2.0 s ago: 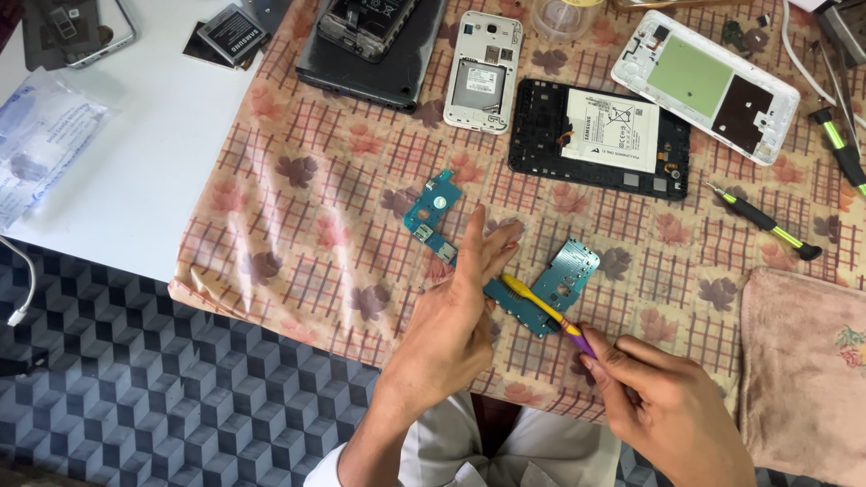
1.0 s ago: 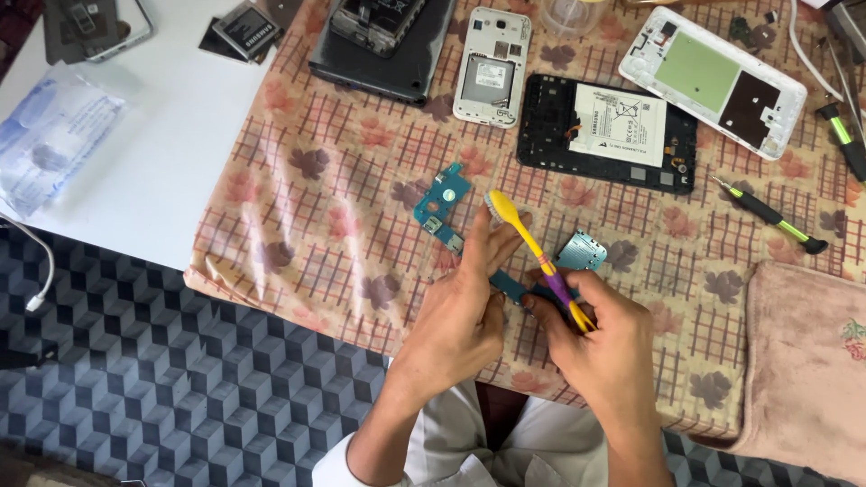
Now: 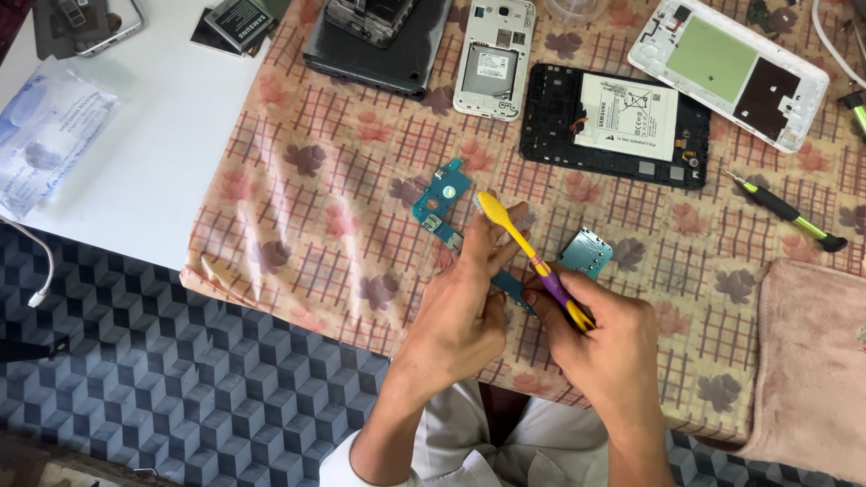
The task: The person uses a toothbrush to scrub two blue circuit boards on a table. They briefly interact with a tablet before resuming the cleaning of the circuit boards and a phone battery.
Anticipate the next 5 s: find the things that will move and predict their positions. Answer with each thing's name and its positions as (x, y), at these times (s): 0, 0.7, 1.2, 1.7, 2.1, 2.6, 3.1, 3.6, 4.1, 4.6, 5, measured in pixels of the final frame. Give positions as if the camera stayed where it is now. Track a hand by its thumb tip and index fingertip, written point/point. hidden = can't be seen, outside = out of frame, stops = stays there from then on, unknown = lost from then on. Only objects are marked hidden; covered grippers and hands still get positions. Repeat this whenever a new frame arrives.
yellow and purple toothbrush: (534, 258) (534, 264) (528, 261) (534, 259) (525, 266) (521, 262) (518, 272) (534, 243) (532, 245) (522, 251) (534, 246)
blue U-shaped circuit board: (502, 280) (505, 283) (522, 284) (494, 271) (482, 275) (494, 274) (492, 281) (490, 279) (495, 281) (480, 270) (482, 271)
left hand: (482, 304)/(477, 198) (486, 308)/(483, 199) (496, 311)/(485, 201) (582, 458)/(612, 379) (639, 362)/(635, 346) (433, 247)/(427, 240) (268, 207)/(269, 202) (443, 288)/(437, 276) (480, 294)/(490, 275) (484, 297)/(489, 279) (485, 304)/(485, 286)
right hand: (537, 296)/(542, 271) (534, 295)/(542, 271) (554, 300)/(557, 285) (527, 296)/(537, 283) (527, 300)/(534, 277) (530, 302)/(535, 295) (529, 306)/(535, 305) (535, 283)/(531, 276) (530, 279)/(533, 278) (522, 282)/(525, 276) (528, 277)/(526, 265)

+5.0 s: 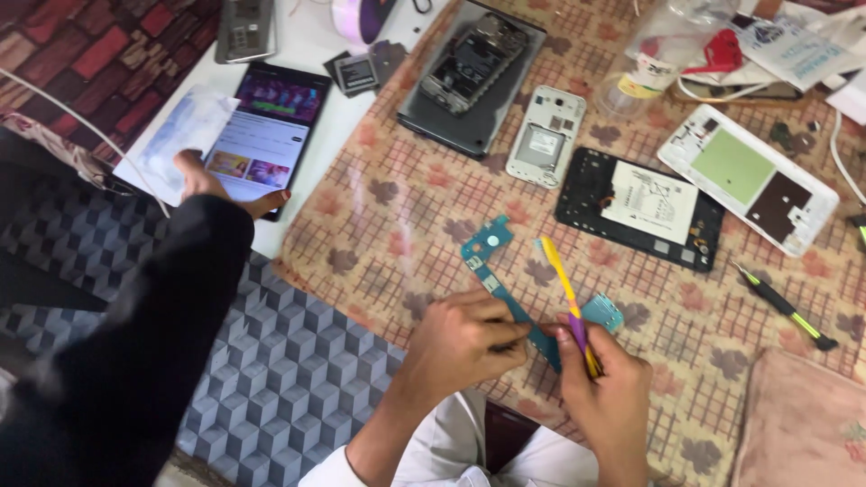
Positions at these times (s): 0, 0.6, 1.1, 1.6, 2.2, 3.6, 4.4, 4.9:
yellow and purple toothbrush: (571, 304) (571, 304) (573, 301) (572, 301) (576, 300) (591, 309) (583, 314) (583, 315)
blue U-shaped circuit board: (521, 318) (514, 314) (523, 316) (522, 316) (522, 312) (529, 317) (543, 333) (542, 333)
left hand: (520, 348)/(522, 332) (480, 333)/(478, 323) (345, 189)/(248, 150) (337, 203)/(239, 170) (305, 189)/(220, 155) (310, 197)/(209, 148) (319, 216)/(238, 137) (314, 222)/(241, 149)
right hand: (562, 331)/(561, 319) (561, 332)/(560, 317) (567, 330)/(565, 318) (564, 327)/(562, 319) (568, 326)/(567, 316) (577, 331)/(577, 321) (582, 343)/(574, 340) (583, 342)/(571, 340)

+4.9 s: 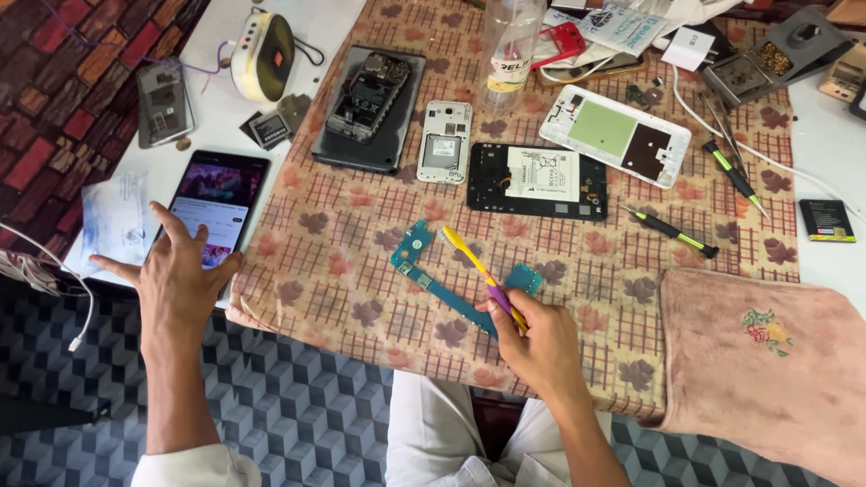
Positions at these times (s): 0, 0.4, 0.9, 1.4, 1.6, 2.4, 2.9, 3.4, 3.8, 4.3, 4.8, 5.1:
yellow and purple toothbrush: (487, 279) (488, 280) (595, 273) (601, 271) (596, 272) (580, 271) (576, 273) (502, 271) (465, 293) stops
left hand: (240, 259)/(151, 207) (245, 249)/(122, 205) (492, 324)/(443, 245) (454, 330)/(448, 248) (462, 319)/(444, 243) (448, 311)/(444, 246) (446, 315)/(442, 243) (453, 315)/(435, 236) (451, 326)/(426, 294) (455, 313)/(447, 327) stops
right hand: (491, 302)/(484, 303) (489, 305)/(487, 306) (602, 303)/(559, 278) (598, 296)/(569, 283) (595, 298)/(564, 284) (579, 298)/(554, 290) (577, 300)/(552, 293) (491, 313)/(497, 297) (476, 315)/(480, 295) stops

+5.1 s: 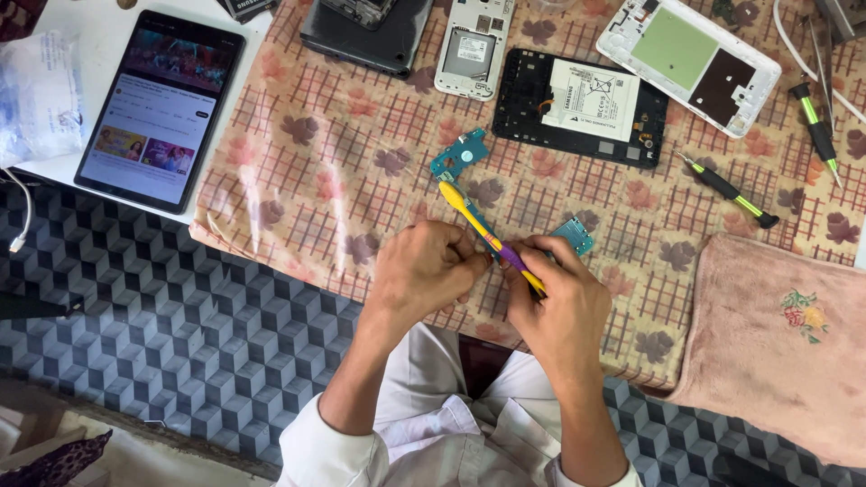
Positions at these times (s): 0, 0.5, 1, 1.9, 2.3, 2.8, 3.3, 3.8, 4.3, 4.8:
yellow and purple toothbrush: (494, 241) (493, 241) (492, 243) (494, 240) (501, 237) (501, 235) (504, 234) (501, 235) (505, 233) (519, 222)
blue U-shaped circuit board: (487, 241) (487, 233) (486, 233) (487, 227) (490, 227) (492, 224) (494, 224) (492, 224) (498, 227) (497, 230)
left hand: (485, 260)/(472, 275) (485, 260)/(472, 275) (485, 257)/(478, 268) (471, 242)/(472, 245) (300, 165)/(175, 83) (282, 141)/(170, 68) (282, 141)/(186, 71) (286, 141)/(159, 54) (283, 141)/(155, 73) (286, 130)/(145, 60)
right hand: (512, 265)/(512, 246) (512, 266)/(512, 245) (513, 267)/(511, 245) (515, 260)/(513, 246) (518, 258)/(521, 245) (518, 254)/(520, 242) (520, 255)/(522, 241) (517, 253)/(521, 242) (520, 252)/(524, 241) (524, 249)/(542, 214)

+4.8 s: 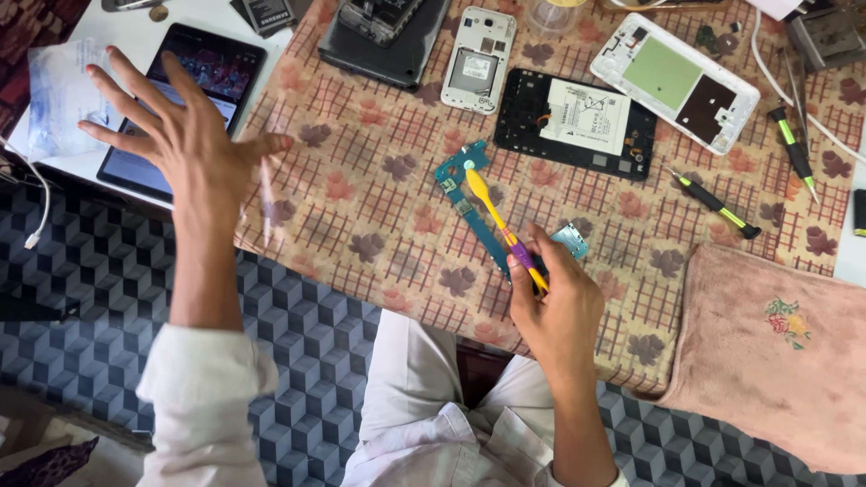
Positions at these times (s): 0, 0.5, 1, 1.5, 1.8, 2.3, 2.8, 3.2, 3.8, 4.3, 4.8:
yellow and purple toothbrush: (507, 231) (587, 254) (510, 230) (562, 238) (560, 240) (559, 241) (560, 242) (557, 242) (543, 241) (539, 245) (541, 253)
blue U-shaped circuit board: (487, 238) (494, 255) (488, 245) (510, 245) stops
left hand: (289, 139)/(160, 68) (484, 251)/(486, 232) (477, 254)/(475, 242) (496, 252)/(489, 237) (495, 260)/(481, 242) (497, 262)/(479, 239) (499, 262)/(484, 238) (499, 267)/(490, 233) (500, 272)/(485, 235) stops
right hand: (512, 257)/(529, 224) (586, 275)/(598, 252) (502, 270)/(525, 238) (523, 275)/(554, 258) (522, 277)/(550, 263) (521, 278)/(548, 268) (522, 282)/(547, 268) (520, 282)/(546, 268) (515, 282)/(538, 265) stops

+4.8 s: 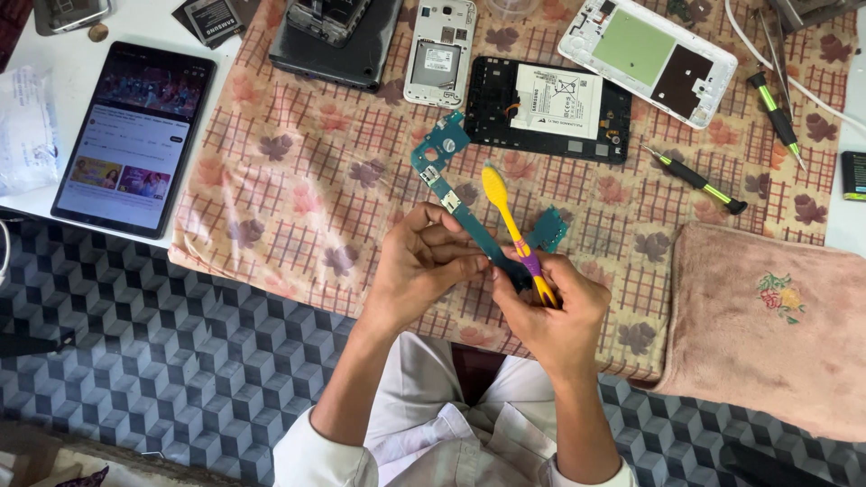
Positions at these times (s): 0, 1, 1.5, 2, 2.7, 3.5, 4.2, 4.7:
yellow and purple toothbrush: (518, 241) (509, 239) (530, 247) (534, 303) (679, 270) (687, 251) (547, 282) (525, 279)
blue U-shaped circuit board: (480, 237) (475, 236) (479, 247) (484, 245) (487, 246) (467, 169) (489, 258) (491, 255)
left hand: (476, 260)/(457, 231) (459, 250)/(441, 221) (457, 240)/(458, 224) (465, 239)/(461, 226) (465, 250)/(485, 227) (435, 194)/(445, 173) (462, 253)/(482, 220) (422, 245)/(469, 203)
right hand: (499, 270)/(516, 252) (496, 270)/(512, 252) (543, 270)/(549, 250) (564, 334)/(561, 305) (671, 312)/(680, 282) (681, 281)/(678, 267) (582, 314)/(579, 290) (558, 307)/(548, 288)

